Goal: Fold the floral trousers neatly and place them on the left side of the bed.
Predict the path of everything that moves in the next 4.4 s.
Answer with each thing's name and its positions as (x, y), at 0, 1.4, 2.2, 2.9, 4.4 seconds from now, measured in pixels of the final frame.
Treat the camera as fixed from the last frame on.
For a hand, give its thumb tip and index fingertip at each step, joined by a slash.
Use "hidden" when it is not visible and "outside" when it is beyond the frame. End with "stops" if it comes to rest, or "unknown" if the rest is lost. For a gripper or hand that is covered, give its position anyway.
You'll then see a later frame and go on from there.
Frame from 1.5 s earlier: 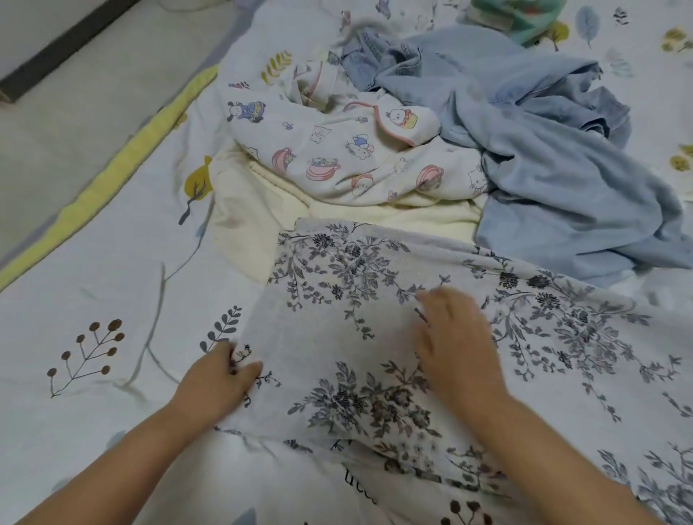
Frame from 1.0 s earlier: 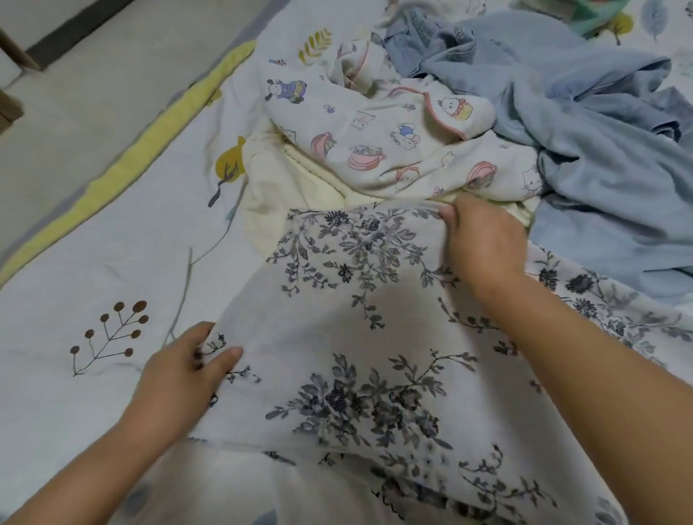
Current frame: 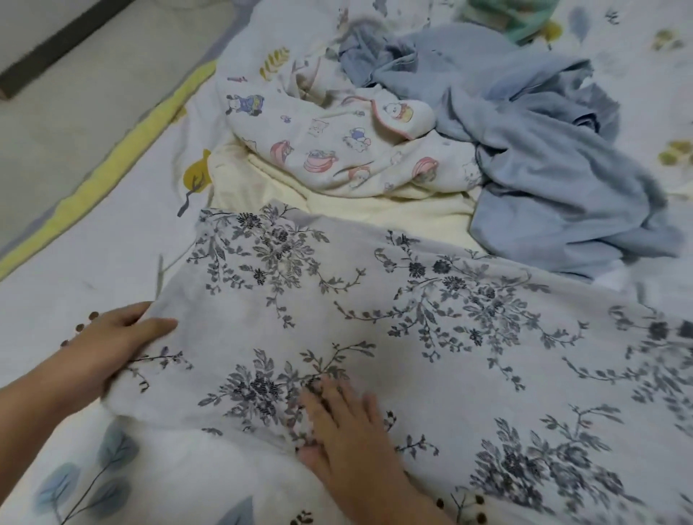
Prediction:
grey floral trousers: (433, 357) (577, 401) (547, 397) (581, 409) outside
left hand: (177, 320)/(185, 316) (476, 403)/(421, 342) (405, 395)/(397, 400) (492, 422)/(456, 362) (546, 402)/(524, 368)
right hand: (297, 440)/(303, 385) (592, 399)/(612, 419) (575, 404)/(614, 381) (546, 425)/(580, 382) outside

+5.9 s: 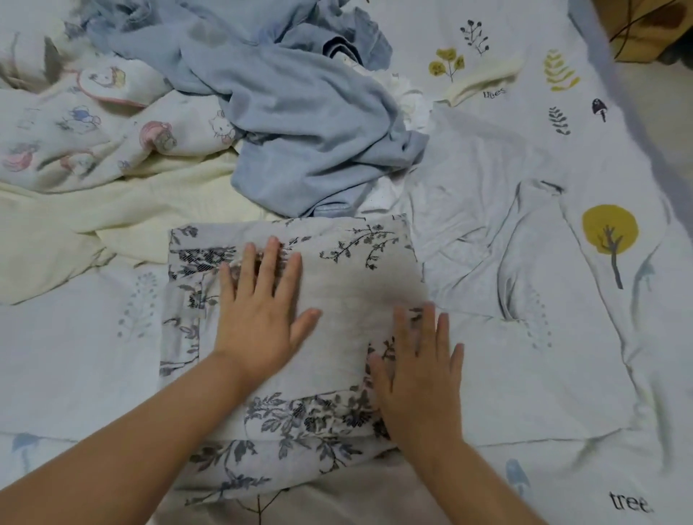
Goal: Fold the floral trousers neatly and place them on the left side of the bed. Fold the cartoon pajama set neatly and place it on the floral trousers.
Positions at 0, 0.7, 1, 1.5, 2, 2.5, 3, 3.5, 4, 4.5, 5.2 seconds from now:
grey floral trousers: (303, 352) (303, 350) (289, 352) (122, 364) outside outside outside outside stops
cartoon pajama top with pink trim: (92, 124) (92, 124) (92, 124) (92, 124) (92, 124) (92, 124) (92, 124) (92, 124) (92, 124) (92, 124) (49, 116)
left hand: (320, 304)/(300, 252) (199, 342)/(175, 337) (204, 354)/(171, 327) (40, 347)/outside outside outside outside outside outside outside outside
right hand: (374, 345)/(401, 301) (379, 335)/(421, 293) (378, 336)/(399, 309) (266, 325)/(264, 319) outside outside outside outside outside (104, 146)/(99, 107) (123, 107)/(117, 115)

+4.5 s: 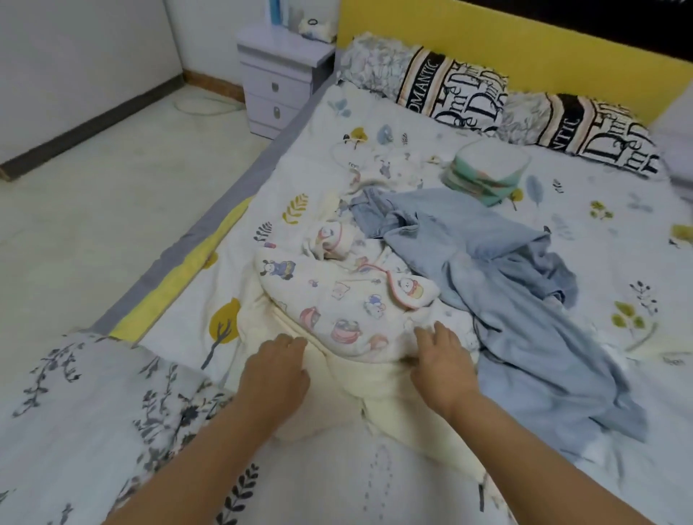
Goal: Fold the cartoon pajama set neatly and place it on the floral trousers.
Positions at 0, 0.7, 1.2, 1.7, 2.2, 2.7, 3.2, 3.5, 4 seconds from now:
cartoon pajama top with pink trim: (357, 298) (379, 312) (539, 275) hidden hidden hidden hidden hidden hidden
left hand: (304, 359)/(307, 329) (361, 323)/(349, 330) outside unknown
right hand: (421, 357)/(417, 321) (458, 346)/(452, 350) outside unknown

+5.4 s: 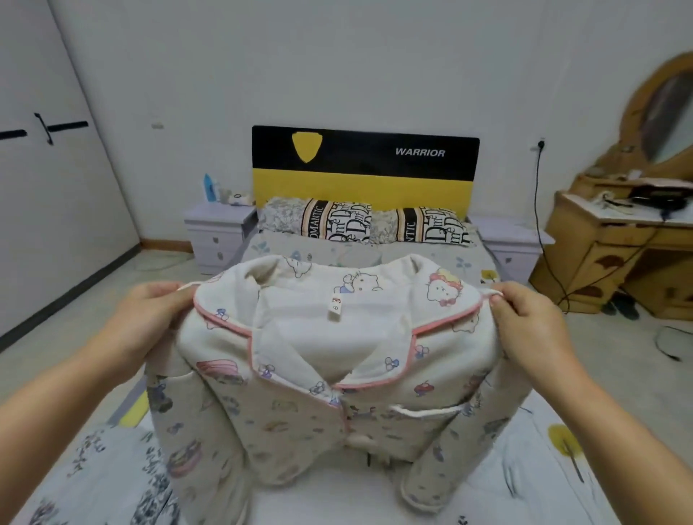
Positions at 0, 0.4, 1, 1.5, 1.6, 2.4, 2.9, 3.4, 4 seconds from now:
cartoon pajama top with pink trim: (341, 395) (316, 457) (349, 450) (347, 451) (347, 460) (346, 496) (346, 496) (339, 488) (356, 489)
left hand: (209, 286)/(213, 301) (149, 215)/(153, 242) (279, 365)/(275, 371) (300, 370)/(293, 372) (303, 383)/(295, 387) (301, 453)/(297, 424) (238, 502)/(212, 487) (229, 464)/(221, 470) (312, 480)/(325, 475)
right hand: (492, 294)/(476, 302) (560, 254)/(533, 265) (436, 377)/(424, 379) (397, 370)/(398, 374) (382, 384)/(392, 383) (364, 471)/(366, 441) outside (296, 519)/(297, 500) (367, 494)/(372, 490)

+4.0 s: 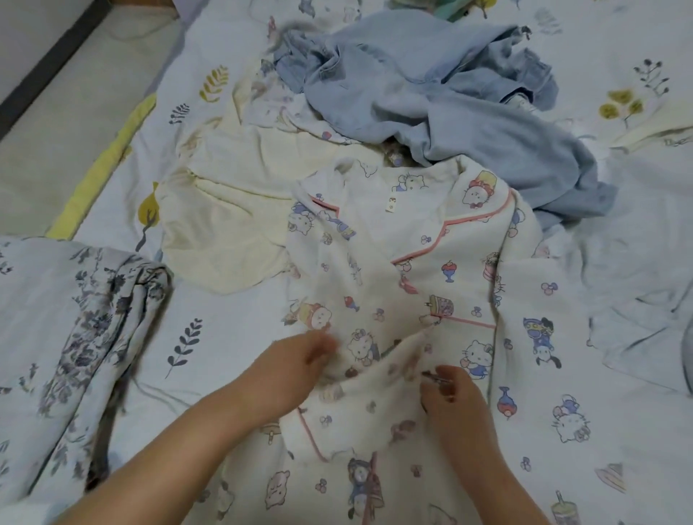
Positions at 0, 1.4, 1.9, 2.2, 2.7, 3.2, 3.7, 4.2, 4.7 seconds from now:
cartoon pajama top with pink trim: (401, 346) (385, 348) (386, 354) (386, 354) (384, 358) (403, 370) (384, 351) (376, 358) (377, 365)
left hand: (323, 352)/(348, 344) (289, 249)/(309, 222) (345, 287)/(345, 243) (331, 308)/(331, 265) (454, 433)/(472, 405) (546, 410)/(542, 425) (363, 397)/(345, 386) (282, 391)/(292, 381) (301, 399)/(292, 345)
right hand: (422, 377)/(428, 364) (414, 415)/(420, 385) (398, 400)/(432, 377) (411, 429)/(432, 411) (594, 485)/(604, 483) (691, 480)/(678, 493) (484, 434)/(479, 427) (471, 298)/(466, 277) (426, 416)/(439, 362)

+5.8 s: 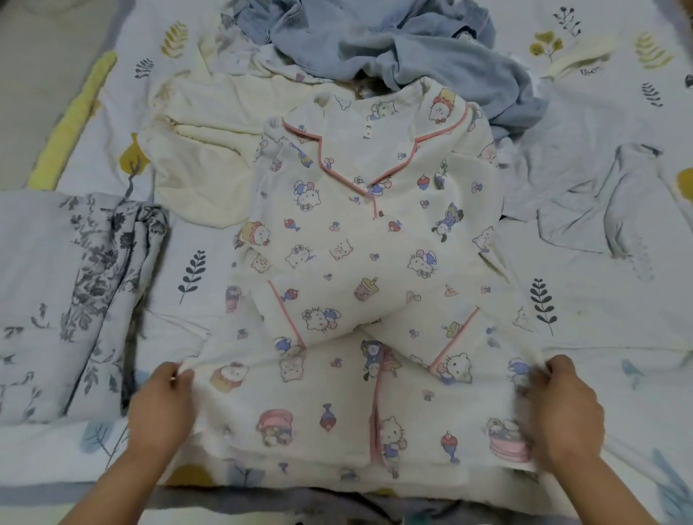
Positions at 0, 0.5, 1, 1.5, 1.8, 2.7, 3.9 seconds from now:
cartoon pajama top with pink trim: (370, 287) (369, 291) (368, 286) (364, 206) (367, 191) (359, 198) (359, 285)
left hand: (186, 371)/(190, 379) (221, 400)/(193, 370) (179, 403)/(210, 372) (190, 122)/(205, 136) (255, 133)/(217, 120) (303, 279)/(320, 238) (262, 199)/(254, 208)
right hand: (537, 373)/(544, 386) (514, 395)/(530, 386) (557, 386)/(520, 366) (547, 152)/(542, 146) (491, 158)/(533, 135) (484, 254)/(491, 268) (509, 250)/(514, 260)

